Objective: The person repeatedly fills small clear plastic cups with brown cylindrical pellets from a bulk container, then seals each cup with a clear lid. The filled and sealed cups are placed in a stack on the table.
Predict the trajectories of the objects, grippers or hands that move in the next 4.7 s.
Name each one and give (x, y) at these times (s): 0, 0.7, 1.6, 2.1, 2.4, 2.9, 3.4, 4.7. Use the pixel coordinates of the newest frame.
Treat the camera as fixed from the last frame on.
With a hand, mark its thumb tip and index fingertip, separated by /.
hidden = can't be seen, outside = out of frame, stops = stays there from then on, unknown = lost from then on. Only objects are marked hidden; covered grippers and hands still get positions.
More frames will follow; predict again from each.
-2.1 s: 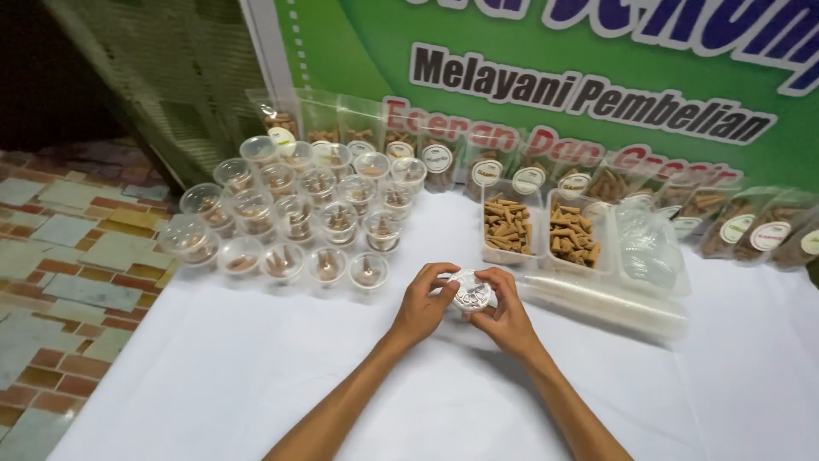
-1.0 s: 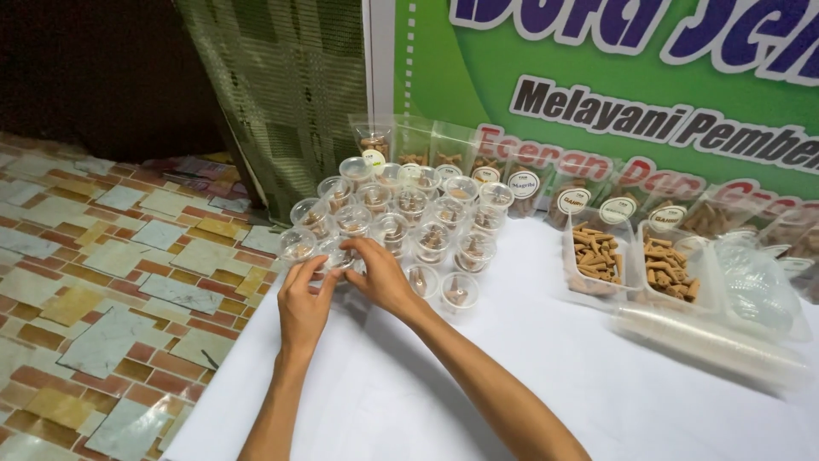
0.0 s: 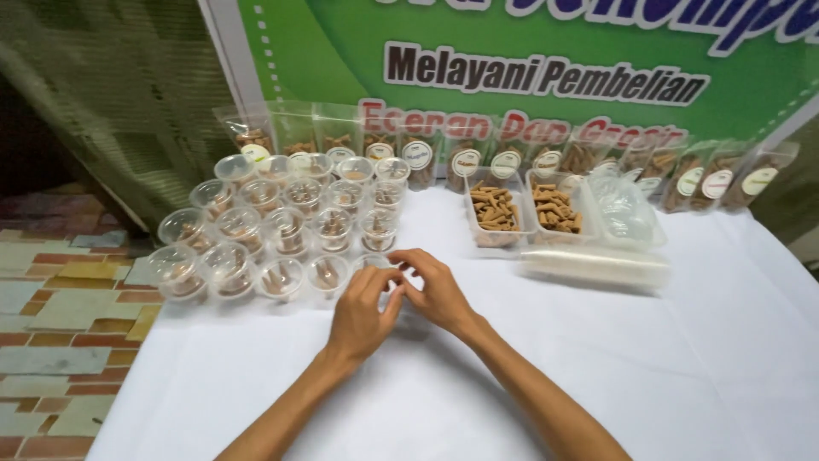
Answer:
small clear plastic cup: hidden (521, 254) (529, 255) (503, 258) (498, 260) (492, 262) stops
left hand: (400, 288)/(401, 278) (538, 276)/(540, 244) (525, 268)/(528, 243) (494, 272)/(487, 243) (494, 276)/(484, 238) stops
right hand: (395, 279)/(388, 256) (545, 286)/(554, 252) (543, 290)/(553, 256) (540, 289)/(548, 256) (539, 287)/(543, 258) (493, 203)/(487, 194) (479, 199)/(477, 197) (493, 256)/(490, 253)

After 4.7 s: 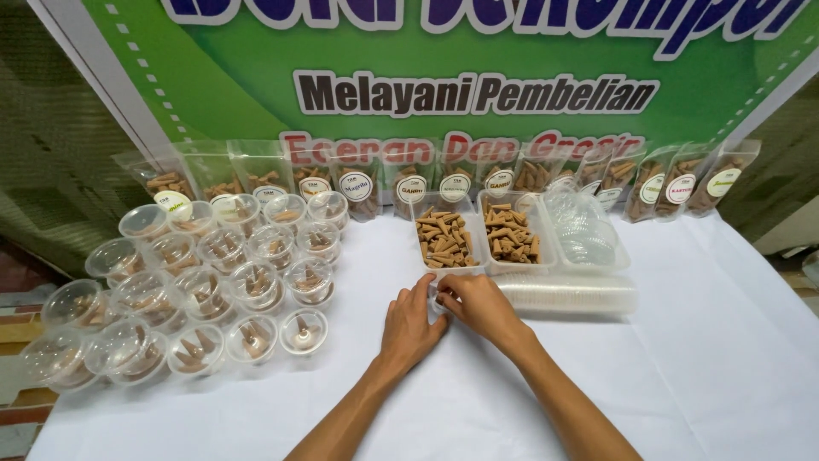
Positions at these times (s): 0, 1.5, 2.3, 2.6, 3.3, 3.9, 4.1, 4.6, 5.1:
brown pellet: hidden hidden hidden hidden (443, 253) (447, 299) stops
right hand: (445, 296)/(442, 293) (443, 261)/(438, 255) (433, 222)/(431, 218) (436, 220)/(432, 217) (443, 256)/(439, 249) (453, 296)/(453, 294) (452, 300)/(452, 297) (452, 299)/(451, 295) (448, 231)/(448, 223)

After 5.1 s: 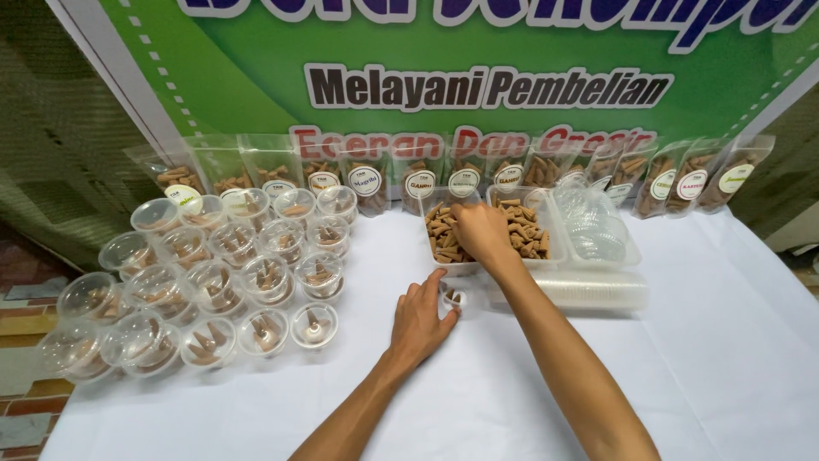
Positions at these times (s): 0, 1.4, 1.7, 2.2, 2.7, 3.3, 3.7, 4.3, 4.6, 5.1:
right hand: (458, 227)/(457, 219) (470, 282)/(456, 276) (472, 286)/(461, 284) (468, 290)/(456, 284) (469, 293)/(459, 288) (468, 296)/(457, 287) (467, 222)/(463, 220) (464, 210)/(459, 210) (463, 211)/(461, 212) (481, 268)/(478, 265)

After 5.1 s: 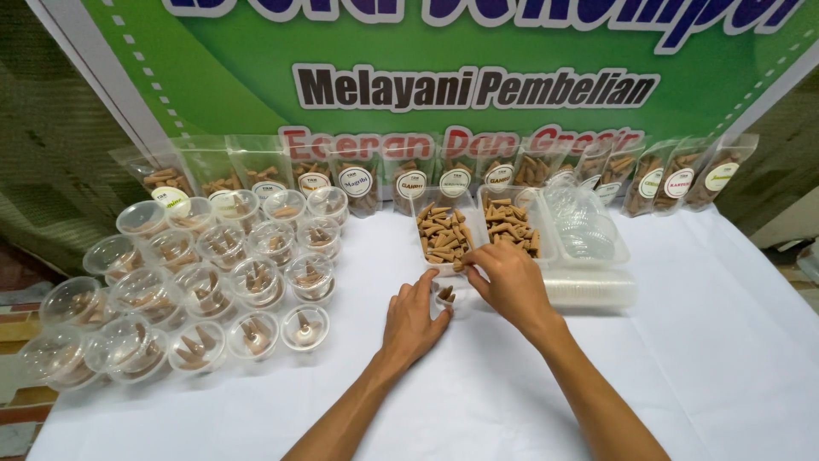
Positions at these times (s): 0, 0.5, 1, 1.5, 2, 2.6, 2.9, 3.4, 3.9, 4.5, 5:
small clear plastic cup: (445, 296) (447, 297) (448, 297) (462, 298) (526, 296) (548, 307) (545, 308) (544, 308) (545, 308) (537, 311) (455, 302)
clear plastic lid: hidden hidden hidden hidden hidden hidden hidden hidden hidden (611, 222) (492, 262)
brown pellet: (458, 265) (453, 296) (454, 296) hidden hidden hidden hidden hidden hidden hidden hidden
left hand: (447, 313)/(435, 272) (448, 313)/(436, 272) (447, 314)/(437, 272) (460, 316)/(450, 274) (529, 317)/(511, 274) (550, 332)/(535, 285) (549, 331)/(535, 284) (548, 332)/(533, 285) (547, 333)/(534, 286) (540, 335)/(526, 287) (456, 325)/(443, 281)
right hand: (471, 267)/(468, 264) (465, 292)/(462, 290) (464, 294)/(460, 289) (488, 289)/(482, 283) (616, 243)/(612, 237) (606, 233)/(603, 229) (608, 234)/(606, 220) (615, 234)/(613, 217) (605, 237)/(606, 221) (630, 216)/(634, 205) (502, 255)/(499, 245)

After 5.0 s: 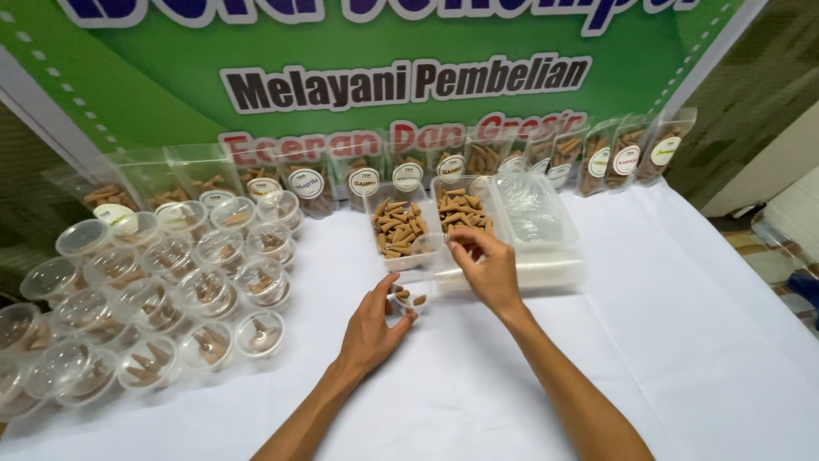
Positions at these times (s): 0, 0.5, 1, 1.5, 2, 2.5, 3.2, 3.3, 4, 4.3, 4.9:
clear plastic lid: (442, 254) (404, 316) stops
left hand: (413, 319)/(398, 277) (391, 314)/(382, 268) (393, 293)/(385, 278) (387, 288)/(387, 288) (378, 291)/(380, 291) (384, 294)/(386, 292) (390, 300)/(391, 297) (391, 300)/(392, 299) (392, 299)/(392, 296) (396, 304)/(396, 299) (401, 305)/(396, 302)
right hand: (451, 246)/(447, 236) (414, 294)/(409, 288) (414, 294)/(410, 285) (410, 299)/(409, 281) (415, 293)/(409, 284) (417, 291)/(411, 287) (417, 294)/(407, 283) (418, 294)/(406, 285) (415, 291)/(408, 295) (417, 296)/(407, 282) (410, 300)/(406, 296)

